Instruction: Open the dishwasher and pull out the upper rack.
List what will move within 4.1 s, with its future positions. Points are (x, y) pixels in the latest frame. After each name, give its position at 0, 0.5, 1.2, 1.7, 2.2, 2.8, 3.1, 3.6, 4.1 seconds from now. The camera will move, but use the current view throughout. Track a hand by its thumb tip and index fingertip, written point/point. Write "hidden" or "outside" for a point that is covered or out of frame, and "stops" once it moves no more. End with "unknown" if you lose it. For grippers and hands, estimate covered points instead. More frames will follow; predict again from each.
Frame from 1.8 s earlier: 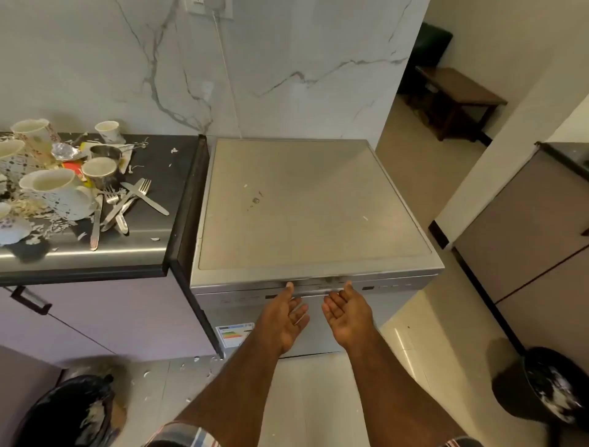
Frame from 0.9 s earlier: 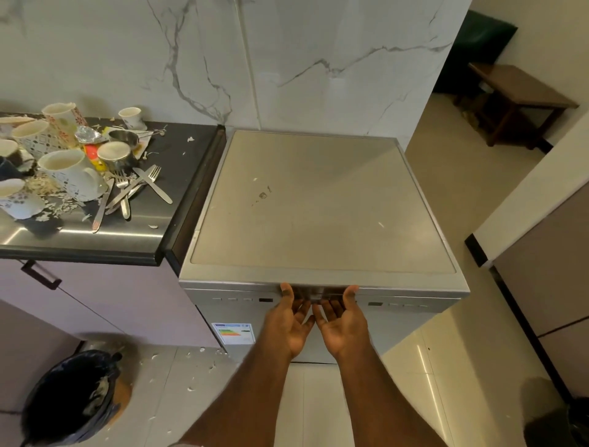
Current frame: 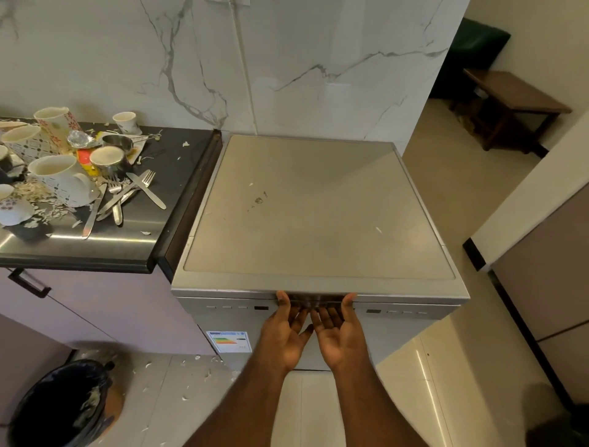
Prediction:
silver dishwasher door: (313, 332) (315, 332) (314, 336) (316, 344) (314, 373) (314, 436) outside outside outside
left hand: (285, 293)/(300, 298) (292, 297)/(302, 300) (296, 337)/(294, 305) (289, 373)/(294, 334) (283, 404)/(281, 363) outside outside outside outside
right hand: (347, 295)/(327, 295) (338, 296)/(323, 296) (320, 339)/(321, 306) (326, 350)/(328, 315) (323, 412)/(326, 384) outside/(323, 438) outside outside outside

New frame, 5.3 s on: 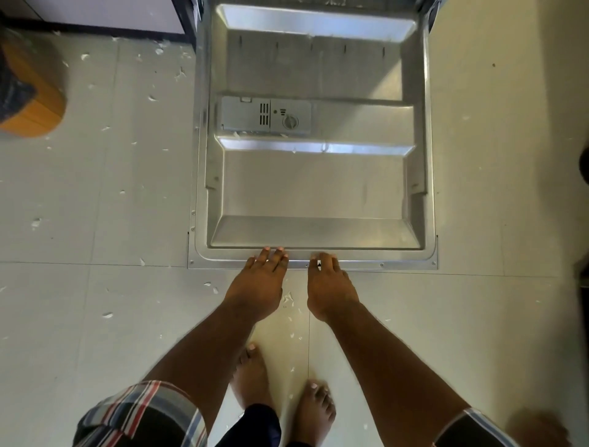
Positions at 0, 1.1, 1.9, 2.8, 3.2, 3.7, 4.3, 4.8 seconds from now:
silver dishwasher door: (315, 138) (313, 158) stops
left hand: (279, 279)/(284, 249) outside outside outside outside outside outside outside
right hand: (309, 293)/(316, 256) outside outside outside outside outside outside outside

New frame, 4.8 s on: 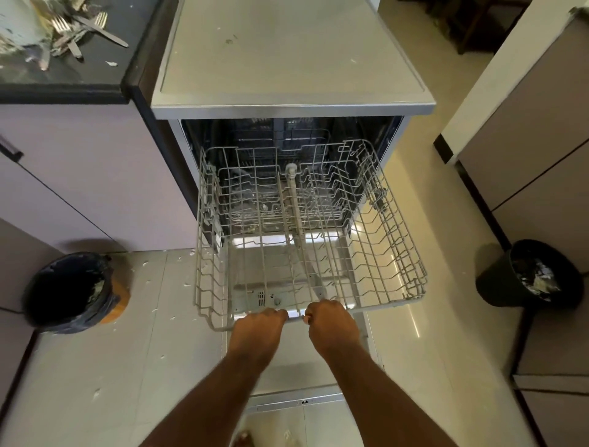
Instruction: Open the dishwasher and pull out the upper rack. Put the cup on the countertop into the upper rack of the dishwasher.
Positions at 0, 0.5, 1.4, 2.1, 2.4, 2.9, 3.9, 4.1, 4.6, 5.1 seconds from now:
grey wire upper dishwasher rack: (302, 229) (259, 157) stops
white mug with black lattice pattern: (18, 20) (18, 20) (18, 20) (18, 20) (18, 20) (18, 20) outside outside outside outside
left hand: (280, 320)/(284, 310) (280, 317)/(271, 291) outside outside outside outside outside outside outside outside
right hand: (310, 315)/(307, 313) (306, 317)/(308, 293) (7, 174)/(31, 108) outside outside outside outside outside outside outside

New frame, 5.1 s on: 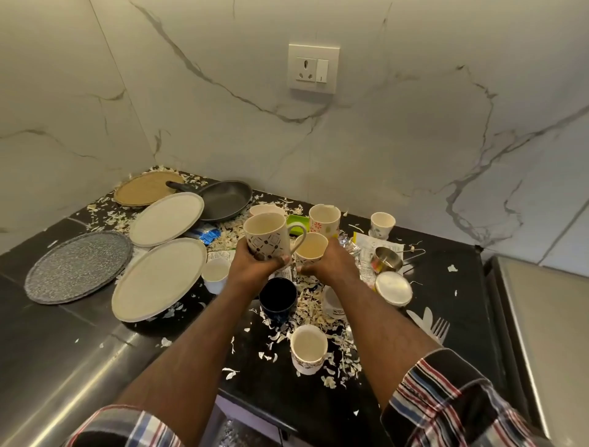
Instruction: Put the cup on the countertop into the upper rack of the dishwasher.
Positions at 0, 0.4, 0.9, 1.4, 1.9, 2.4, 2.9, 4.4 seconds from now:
white mug with black lattice pattern: (268, 236) (265, 231) (328, 270) (434, 360) outside outside outside outside
white mug with black lattice pattern: (311, 252) (328, 236) (408, 279) (551, 401) outside outside outside outside
left hand: (285, 259)/(259, 236) (285, 256)/(258, 235) (346, 308)/(319, 270) (463, 421)/(427, 355) outside outside outside outside
right hand: (290, 271)/(320, 244) (313, 235)/(345, 225) (406, 268)/(417, 267) (553, 421)/(558, 387) outside outside outside outside

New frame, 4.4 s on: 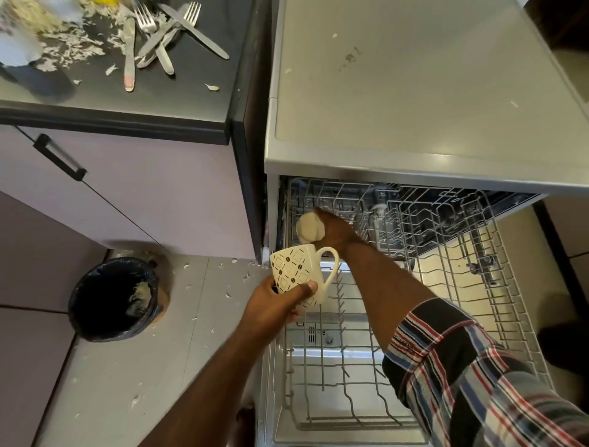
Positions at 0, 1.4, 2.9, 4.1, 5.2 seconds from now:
white mug with black lattice pattern: (298, 274) (322, 276) (315, 271) (283, 299) hidden
left hand: (310, 284)/(299, 277) (309, 291)/(307, 268) (317, 294)/(314, 278) (157, 228)/(114, 174) outside
right hand: (306, 249)/(317, 207) (342, 287)/(340, 285) (323, 297)/(318, 302) (163, 230)/(179, 171) outside

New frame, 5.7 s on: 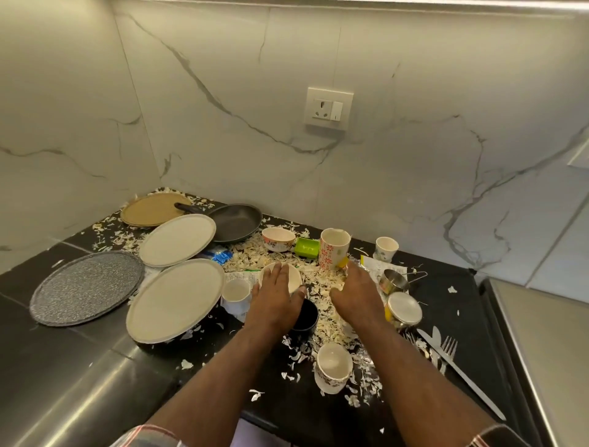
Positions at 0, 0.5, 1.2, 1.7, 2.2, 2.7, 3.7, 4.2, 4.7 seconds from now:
white mug with red flowers: (334, 249) (332, 247) (303, 238) (267, 263) (299, 284) (388, 347) outside outside outside
dark navy mug: (305, 319) (305, 319) (305, 319) (295, 309) (349, 307) (451, 373) outside outside outside
left hand: (301, 284)/(283, 260) (301, 267)/(291, 247) (323, 260)/(295, 232) (292, 280)/(257, 256) (318, 303)/(290, 273) (417, 375)/(370, 328) outside outside outside
right hand: (333, 291)/(348, 265) (337, 252)/(338, 245) (320, 244)/(325, 224) (289, 331)/(298, 301) (341, 305)/(359, 286) (468, 364)/(453, 356) outside outside outside

